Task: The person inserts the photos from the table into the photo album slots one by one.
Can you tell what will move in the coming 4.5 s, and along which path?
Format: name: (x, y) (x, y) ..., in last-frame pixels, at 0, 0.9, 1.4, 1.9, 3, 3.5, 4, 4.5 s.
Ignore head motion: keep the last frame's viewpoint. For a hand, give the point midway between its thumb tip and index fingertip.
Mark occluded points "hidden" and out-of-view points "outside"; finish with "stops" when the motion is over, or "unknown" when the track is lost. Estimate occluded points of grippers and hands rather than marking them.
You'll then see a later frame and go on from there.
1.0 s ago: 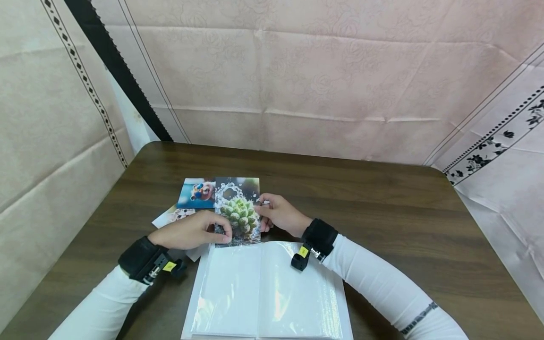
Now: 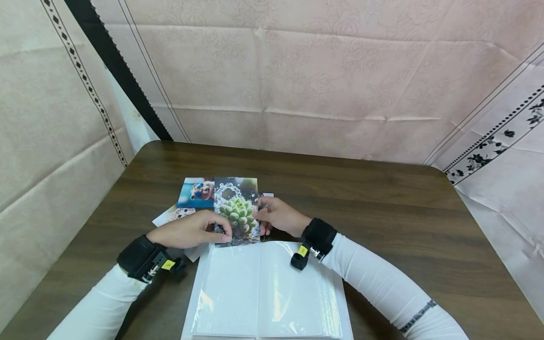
left hand: (228, 240) (225, 241) (223, 242) (223, 241) (221, 248) (223, 246) (227, 247) (236, 248)
right hand: (252, 215) (250, 225) (251, 227) (258, 227) (254, 226) (257, 222) (255, 226) (253, 227)

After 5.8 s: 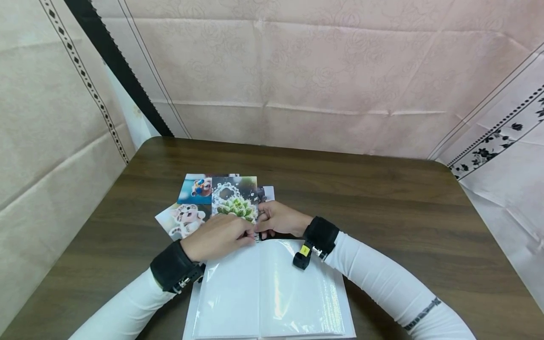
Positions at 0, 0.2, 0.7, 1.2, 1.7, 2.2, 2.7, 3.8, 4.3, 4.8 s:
right hand: (256, 226) (256, 226) (256, 229) (247, 189) (246, 204) (248, 205) (249, 206) (250, 208) (249, 204) (246, 197)

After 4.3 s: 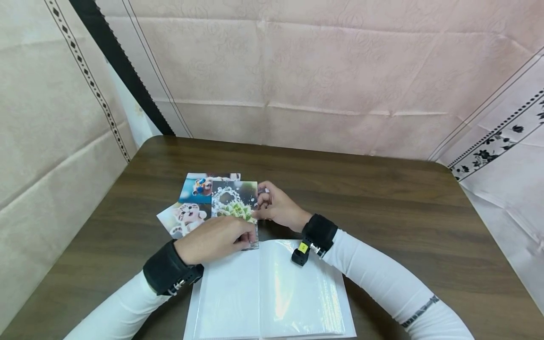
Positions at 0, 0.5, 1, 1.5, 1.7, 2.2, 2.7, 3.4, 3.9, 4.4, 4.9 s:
succulent plant photo: (235, 214) (236, 219) (236, 225) (237, 224) (238, 223) (239, 222) (241, 217) (239, 227) (238, 232) (237, 235) (236, 242)
left hand: (251, 245) (249, 246) (235, 244) (213, 228) (210, 236) (210, 238) (212, 232) stops

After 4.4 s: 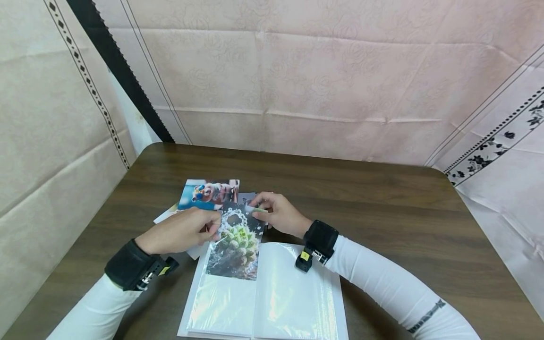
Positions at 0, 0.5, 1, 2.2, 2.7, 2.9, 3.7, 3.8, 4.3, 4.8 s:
succulent plant photo: (236, 240) (234, 247) (234, 250) (229, 272) (226, 284) stops
left hand: (214, 236) (214, 236) (214, 236) (214, 236) (214, 237) (214, 237) (214, 241) (214, 241) (201, 217) (188, 197)
right hand: (249, 213) (249, 218) (248, 221) (245, 238) (242, 244) (242, 245) (274, 248) (276, 249) (292, 250) (293, 253)

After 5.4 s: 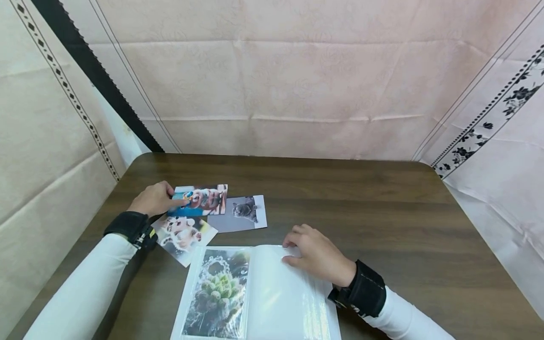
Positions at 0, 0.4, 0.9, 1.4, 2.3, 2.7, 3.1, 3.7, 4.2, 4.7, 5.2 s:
photo of hamster in sunglasses: (198, 200) (199, 201) (198, 197) (198, 184) (243, 184) (257, 198) (257, 203) (258, 206) (260, 210) (264, 211) (267, 212)
left hand: (176, 198) (176, 203) (177, 195) (178, 179) (216, 189) (227, 197) (228, 200) (230, 202) (234, 199) (241, 195) (245, 194)
right hand: (282, 256) (280, 257) (279, 251) (282, 248) (283, 252) (279, 248) (280, 245) (283, 242) (285, 242) (291, 235) (292, 234)

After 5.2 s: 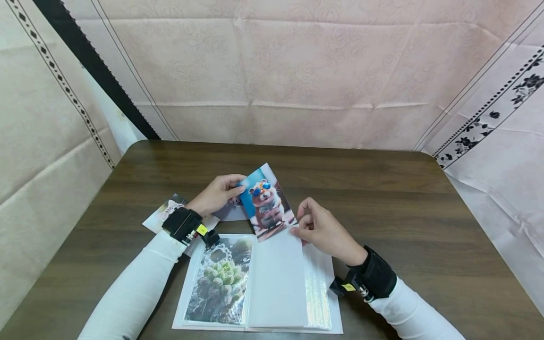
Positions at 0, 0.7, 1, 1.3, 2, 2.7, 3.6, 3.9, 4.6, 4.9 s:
photo of hamster in sunglasses: (268, 203) (268, 207) (268, 208) (270, 210) (273, 218) (273, 219) (274, 223) (274, 226) (275, 235) (275, 242)
left hand: (245, 184) (249, 185) (250, 185) (253, 185) (258, 191) (256, 194) (259, 197) (261, 199) (264, 205) (264, 207)

